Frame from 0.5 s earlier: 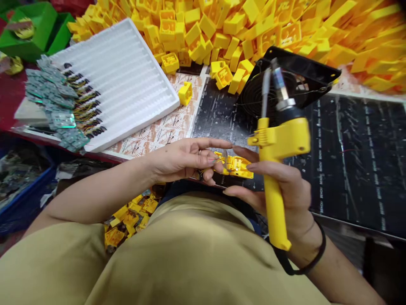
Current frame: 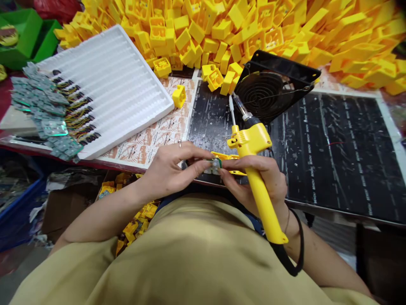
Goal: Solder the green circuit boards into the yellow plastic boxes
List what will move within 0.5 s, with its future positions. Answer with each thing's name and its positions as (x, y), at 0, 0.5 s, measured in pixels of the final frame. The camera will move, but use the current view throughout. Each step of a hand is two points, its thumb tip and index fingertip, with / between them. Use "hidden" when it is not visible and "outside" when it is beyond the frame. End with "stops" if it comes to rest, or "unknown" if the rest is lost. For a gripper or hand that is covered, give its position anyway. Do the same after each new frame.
yellow soldering gun: (252, 152) (261, 154)
left hand: (211, 163)/(217, 157) (225, 150)/(221, 149)
right hand: (221, 170)/(232, 165) (226, 174)/(245, 165)

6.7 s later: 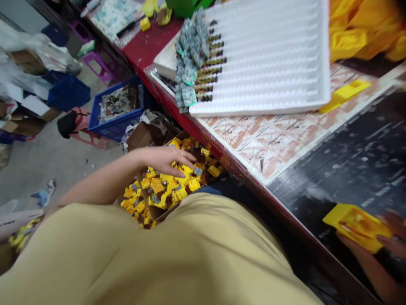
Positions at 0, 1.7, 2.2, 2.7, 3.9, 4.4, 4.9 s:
yellow plastic box: hidden (340, 203) (340, 202) (344, 203) (352, 203) (353, 204) (358, 208)
left hand: (184, 175)/(194, 174) (333, 183)/(323, 181) (340, 183)/(323, 180) (346, 184)/(324, 179) (342, 190)/(321, 190) (337, 189)/(312, 186) (339, 192)/(321, 184)

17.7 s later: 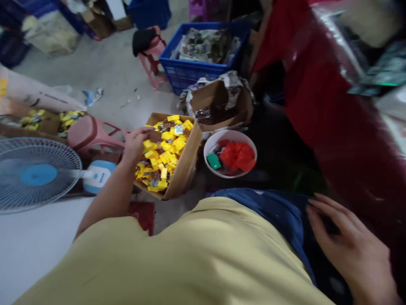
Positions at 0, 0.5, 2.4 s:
cardboard box of yellow parts: (166, 155) (162, 154) (188, 139)
left hand: (147, 134)/(153, 130) (156, 141)/(158, 136) (261, 196)/(269, 202)
right hand: (306, 207)/(306, 198) (283, 207)/(283, 198) unknown

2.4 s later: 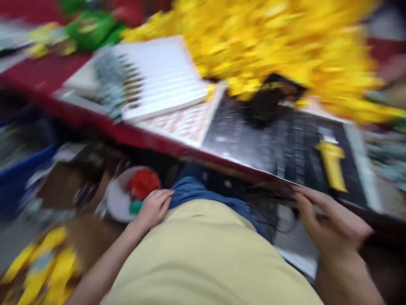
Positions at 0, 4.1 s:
left hand: (170, 198)/(179, 194) outside

